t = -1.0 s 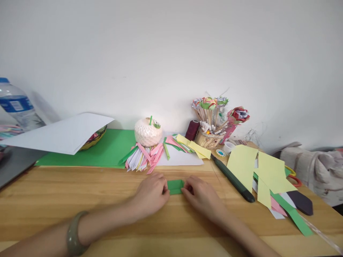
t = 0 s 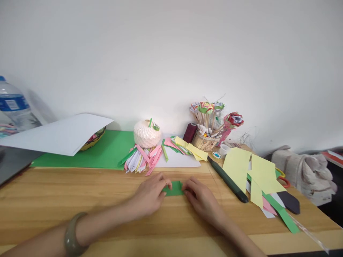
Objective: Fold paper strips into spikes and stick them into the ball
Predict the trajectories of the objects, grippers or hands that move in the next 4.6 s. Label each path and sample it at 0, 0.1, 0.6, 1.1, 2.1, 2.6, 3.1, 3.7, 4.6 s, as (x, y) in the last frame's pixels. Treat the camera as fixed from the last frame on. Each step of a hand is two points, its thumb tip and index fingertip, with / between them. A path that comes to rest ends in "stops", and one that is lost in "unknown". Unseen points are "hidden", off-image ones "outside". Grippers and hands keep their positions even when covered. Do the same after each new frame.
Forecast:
green paper piece with pointed ends: (175, 188) (175, 188) (174, 188) (177, 196) (168, 201) (168, 202) (169, 197) stops
left hand: (160, 192)/(170, 189) (160, 190)/(172, 190) (166, 199)/(168, 199) (166, 196)/(166, 197) (163, 198)/(161, 200) (157, 206)/(154, 210) unknown
right hand: (188, 189)/(183, 192) (188, 189)/(182, 193) (190, 202)/(180, 195) (186, 229)/(176, 220) (180, 203)/(175, 198) (178, 209)/(174, 203) (179, 204)/(173, 198) (178, 200)/(174, 198) (179, 196)/(177, 200)

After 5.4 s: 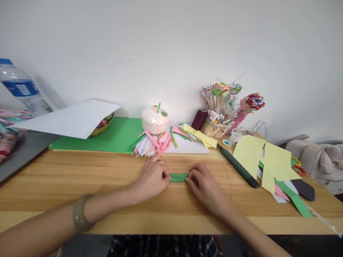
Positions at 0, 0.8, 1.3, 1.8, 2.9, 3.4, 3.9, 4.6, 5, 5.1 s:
green paper piece with pointed ends: (178, 178) (178, 175) (177, 177) (178, 178) (178, 179) (177, 177) (176, 176) (174, 182) (176, 203) (178, 204)
left hand: (167, 174)/(167, 182) (173, 183)/(178, 179) (166, 197)/(175, 183) (162, 194)/(175, 183) (174, 185)/(169, 185) (173, 176)/(168, 180) (170, 177)/(167, 176) (178, 187)/(173, 189) (179, 202)/(172, 208) (178, 204)/(168, 212)
right hand: (190, 178)/(190, 182) (181, 197)/(176, 178) (182, 207)/(175, 180) (190, 205)/(182, 179) (185, 184)/(184, 185) (184, 174)/(183, 176) (189, 175)/(187, 176) (183, 183)/(182, 193) (186, 202)/(185, 213) (186, 206)/(187, 218)

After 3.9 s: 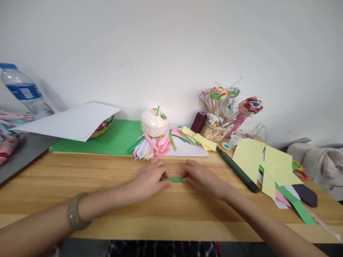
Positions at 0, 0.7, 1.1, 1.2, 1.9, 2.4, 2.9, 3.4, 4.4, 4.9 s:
green paper piece with pointed ends: (174, 180) (171, 186) (170, 209) (172, 210) (174, 196) (176, 189) (153, 172) (147, 137) stops
left hand: (168, 181)/(165, 179) (176, 191)/(171, 193) (176, 207)/(168, 213) (173, 209)/(164, 217) (163, 191)/(160, 192) (170, 180)/(164, 183) (138, 156)/(139, 161) (134, 148)/(137, 143) (179, 156)/(180, 155) (177, 153)/(179, 146)
right hand: (188, 178)/(185, 179) (180, 187)/(179, 198) (182, 207)/(181, 218) (182, 211)/(184, 223) (188, 203)/(183, 203) (184, 194)/(179, 201) (192, 182)/(196, 195) (189, 158)/(189, 164) unknown

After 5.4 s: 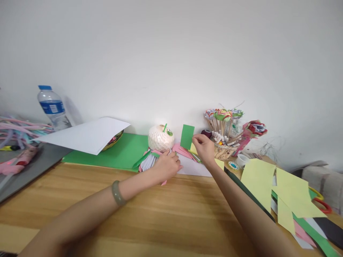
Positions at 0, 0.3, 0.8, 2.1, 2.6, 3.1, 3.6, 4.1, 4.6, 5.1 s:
green paper rectangle: (187, 136) (204, 152) (200, 169) (205, 167) (205, 167) (205, 167) (206, 174) (182, 201) (183, 202) (183, 209)
bunch of pink paper spikes: (164, 181) (164, 181) hidden (170, 171) (171, 166) (170, 163) (161, 163) stops
light green paper spike: hidden hidden hidden hidden hidden (171, 172) (173, 163) stops
left hand: (181, 170)/(180, 164) (172, 196)/(179, 185) (183, 174)/(181, 161) (165, 161)/(165, 165) (162, 160)/(164, 154) (171, 157)/(164, 154) (173, 182)/(177, 180) (178, 211)/(182, 206) (170, 199)/(172, 204) (170, 205)/(169, 207)
right hand: (190, 139)/(192, 135) (213, 152)/(210, 153) (207, 168)/(205, 169) (173, 156)/(174, 152) (174, 153)/(176, 150) (171, 156)/(172, 153) (195, 156)/(195, 155) (196, 216)/(186, 209) (196, 207)/(194, 213) (197, 214)/(198, 223)

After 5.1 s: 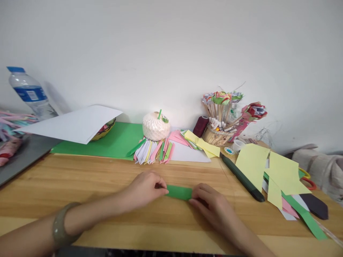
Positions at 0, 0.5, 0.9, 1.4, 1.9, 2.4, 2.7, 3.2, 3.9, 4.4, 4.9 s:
left hand: (166, 190)/(165, 192) (164, 192)/(166, 196) (163, 193)/(165, 191) (161, 193)/(162, 194) (161, 192)/(162, 195) (162, 190)/(169, 197) (171, 192)/(161, 197) (168, 195)/(170, 195) (165, 207)/(172, 197) (151, 207)/(162, 202) (152, 210)/(162, 201)
right hand: (193, 196)/(193, 204) (192, 193)/(192, 200) (190, 192)/(191, 196) (191, 193)/(193, 196) (190, 192)/(195, 197) (190, 193)/(194, 198) (190, 193)/(194, 199) (192, 185)/(195, 193) (178, 228)/(173, 196) (190, 215)/(186, 186) (160, 245)/(163, 197)

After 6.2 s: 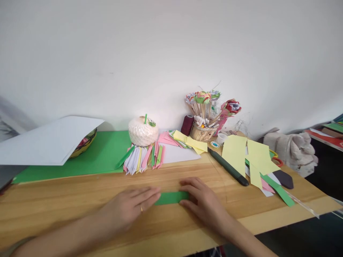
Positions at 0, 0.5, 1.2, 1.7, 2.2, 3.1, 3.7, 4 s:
green paper rectangle: (171, 198) (171, 185) (169, 185) (173, 189) (172, 183) (170, 183) (171, 183) (174, 181)
left hand: (138, 201)/(160, 196) (171, 196)/(178, 184) (163, 197)/(173, 180) (160, 193)/(163, 195) (162, 195)/(162, 197) (162, 201)/(163, 202) (164, 200)/(164, 201) (161, 193)/(161, 192)
right hand: (182, 199)/(178, 190) (177, 200)/(176, 203) (173, 198)/(173, 203) (170, 201)/(170, 203) (173, 197)/(171, 202) (174, 191)/(175, 197) (176, 192)/(174, 193) (177, 202)/(171, 204)

